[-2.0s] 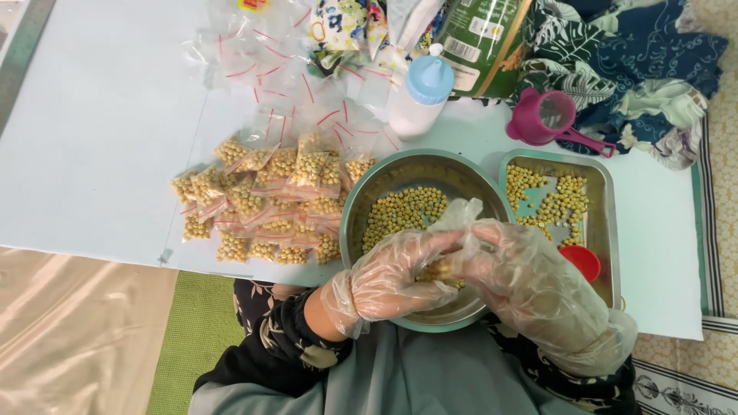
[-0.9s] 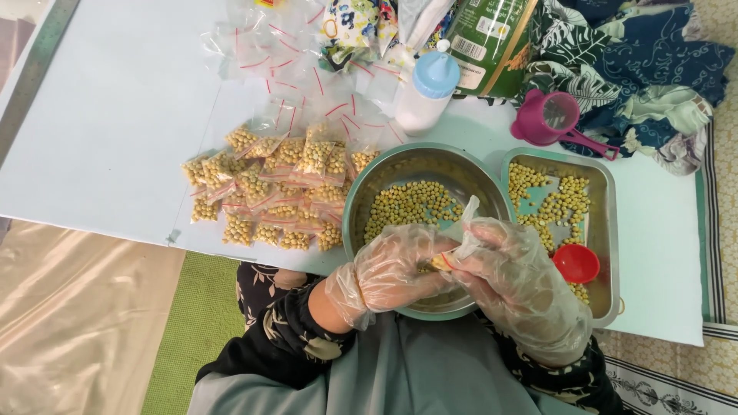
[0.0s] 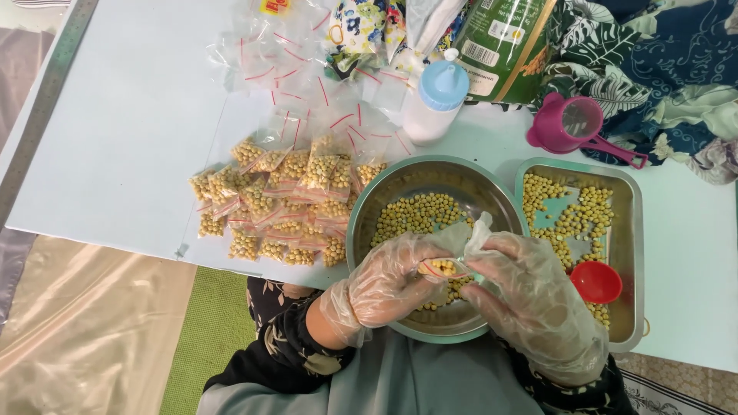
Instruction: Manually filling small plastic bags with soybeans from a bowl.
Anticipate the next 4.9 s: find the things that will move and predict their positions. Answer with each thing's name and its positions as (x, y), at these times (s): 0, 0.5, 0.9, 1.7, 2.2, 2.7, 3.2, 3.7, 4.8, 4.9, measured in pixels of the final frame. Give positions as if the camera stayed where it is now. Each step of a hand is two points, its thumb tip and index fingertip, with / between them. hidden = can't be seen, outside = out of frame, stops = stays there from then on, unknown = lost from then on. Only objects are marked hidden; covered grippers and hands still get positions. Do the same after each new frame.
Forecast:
small zip bag of soybeans: (439, 270) (440, 264) (443, 270) (456, 289) (452, 292) (456, 290) (461, 286) (460, 290) stops
left hand: (436, 282)/(445, 257) (438, 273)/(448, 255) (437, 273)/(446, 267) (462, 260)/(465, 267) (454, 271)/(450, 278) (448, 272)/(447, 272) (462, 286)/(464, 279) (455, 283)/(460, 287) (450, 286)/(453, 285) (450, 286)/(454, 291)
right hand: (467, 291)/(470, 259) (462, 275)/(459, 262) (463, 274)/(463, 264) (472, 288)/(473, 275) (471, 283)/(472, 276) (480, 283)/(480, 277) (474, 296)/(481, 280) (480, 289)/(484, 279) (480, 289)/(480, 287) (478, 289)/(481, 288)

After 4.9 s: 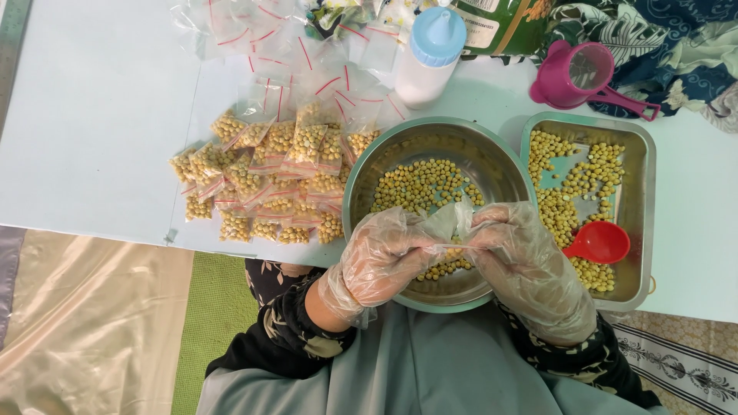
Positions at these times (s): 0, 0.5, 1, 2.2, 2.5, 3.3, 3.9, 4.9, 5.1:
small zip bag of soybeans: (447, 252) (446, 257) (445, 256) (438, 263) (436, 262) (429, 263) (393, 269) (251, 153) (232, 152)
left hand: (437, 247)/(441, 252) (435, 252)/(438, 255) (426, 253)/(433, 250) (425, 260)/(428, 264) (420, 269)/(428, 262) (394, 266)/(394, 261) (353, 279)/(341, 278) (219, 172)/(205, 177) (220, 175)/(200, 151)
right hand: (468, 249)/(471, 247) (482, 240)/(457, 234) (466, 258)/(462, 250) (449, 262)/(453, 253) (450, 270)/(451, 263) (454, 272)/(440, 262) (413, 273)/(402, 261) (283, 116)/(266, 105) (280, 169)/(259, 158)

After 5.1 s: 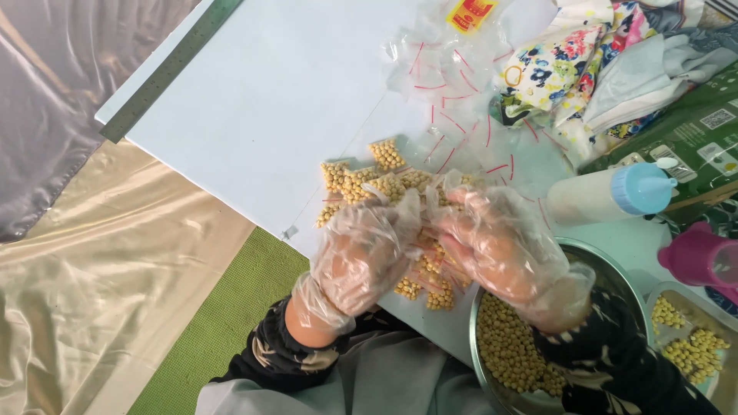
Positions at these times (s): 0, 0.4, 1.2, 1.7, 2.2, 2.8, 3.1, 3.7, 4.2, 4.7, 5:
small clear zip bag with red seal: hidden hidden hidden hidden hidden hidden hidden (488, 197) (583, 348) (607, 369) (637, 406)
left hand: (417, 234)/(424, 213) (520, 353)/(526, 344) outside/(509, 404) (553, 396)/(585, 368) (548, 345)/(550, 299) (513, 271)/(506, 246) (484, 221)/(469, 192) (496, 235)/(479, 197) (563, 336)/(566, 324) (584, 375)/(594, 373) (626, 406)/(628, 412)
right hand: (447, 240)/(435, 222) (530, 369)/(514, 332) outside/(548, 409) outside (551, 333)/(556, 286) (565, 300)/(564, 304) (499, 214)/(511, 208) (513, 201)/(517, 197) (620, 339)/(600, 344) (634, 391)/(666, 386) outside/(680, 374)

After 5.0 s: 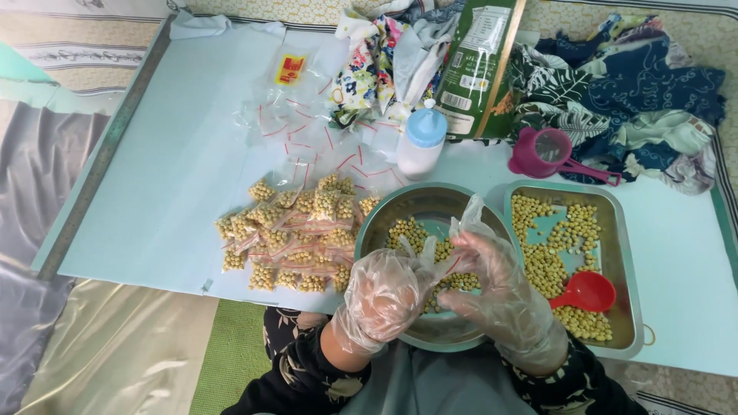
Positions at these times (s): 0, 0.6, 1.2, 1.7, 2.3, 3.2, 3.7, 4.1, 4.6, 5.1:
small clear zip bag with red seal: (444, 269) (458, 275) (454, 285) (449, 280) (454, 284) (464, 275) (462, 279) (414, 262) (408, 266) (427, 275)
left hand: (428, 270)/(426, 272) (450, 298)/(449, 279) (429, 281)/(432, 249) (444, 306)/(443, 252) (446, 298)/(456, 259) (468, 288)/(463, 250) (469, 290)/(466, 261) (434, 268)/(424, 245) (410, 280)/(408, 242) (440, 279)/(432, 248)
right hand: (446, 305)/(464, 234) (456, 305)/(477, 251) (472, 322)/(493, 267) (462, 314)/(478, 262) (454, 312)/(467, 267) (469, 280)/(473, 269) (466, 282)/(474, 264) (486, 264)/(482, 243) (437, 281)/(426, 259) (466, 290)/(448, 269)

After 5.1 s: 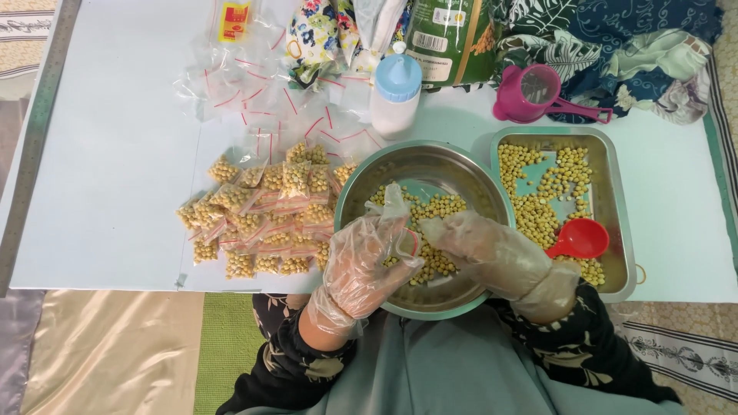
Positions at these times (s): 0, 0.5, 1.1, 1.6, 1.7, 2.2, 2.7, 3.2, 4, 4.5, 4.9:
small clear zip bag with red seal: (405, 247) (411, 256) (420, 254) (422, 255) (423, 257) (421, 259) (415, 248) (421, 254) (421, 259) (408, 252) (404, 247)
left hand: (419, 249)/(407, 217) (422, 248)/(417, 218) (428, 254)/(423, 219) (440, 252)/(438, 232) (440, 254)/(436, 229) (434, 257)/(421, 229) (431, 249)/(418, 216) (433, 254)/(434, 227) (439, 260)/(428, 232) (425, 263)/(419, 224) (423, 263)/(410, 220)
right hand: (451, 251)/(430, 231) (415, 260)/(415, 241) (440, 273)/(438, 233) (437, 263)/(432, 249) (440, 265)/(441, 247) (450, 267)/(436, 262) (445, 248)/(444, 236) (438, 273)/(444, 243) (445, 249)/(435, 245) (441, 259)/(440, 236) (424, 285)/(410, 248)

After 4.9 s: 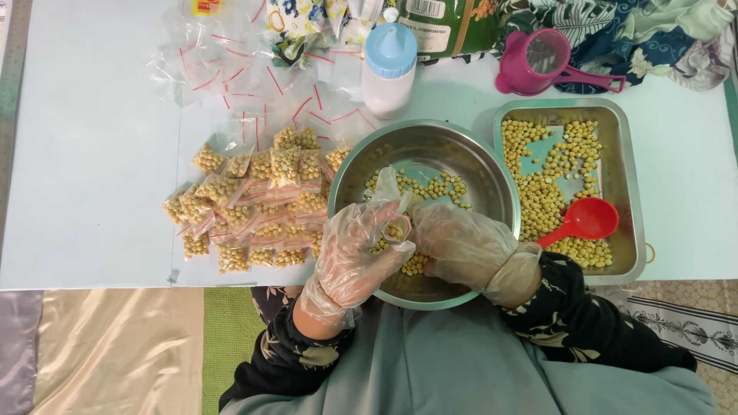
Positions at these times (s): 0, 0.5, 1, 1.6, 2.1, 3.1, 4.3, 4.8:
small clear zip bag with red seal: (394, 232) (404, 239) (415, 249) (418, 245) (418, 246) (414, 253) (418, 247) (419, 246)
left hand: (416, 248)/(401, 202) (419, 247)/(413, 208) (437, 249)/(420, 217) (426, 253)/(425, 218) stops
right hand: (418, 266)/(404, 228) (457, 243)/(436, 222) (452, 246)/(411, 213) (446, 237)/(433, 225) (429, 253)/(434, 196) (431, 245)/(434, 249) (447, 249)/(434, 231) (441, 251)/(437, 228)

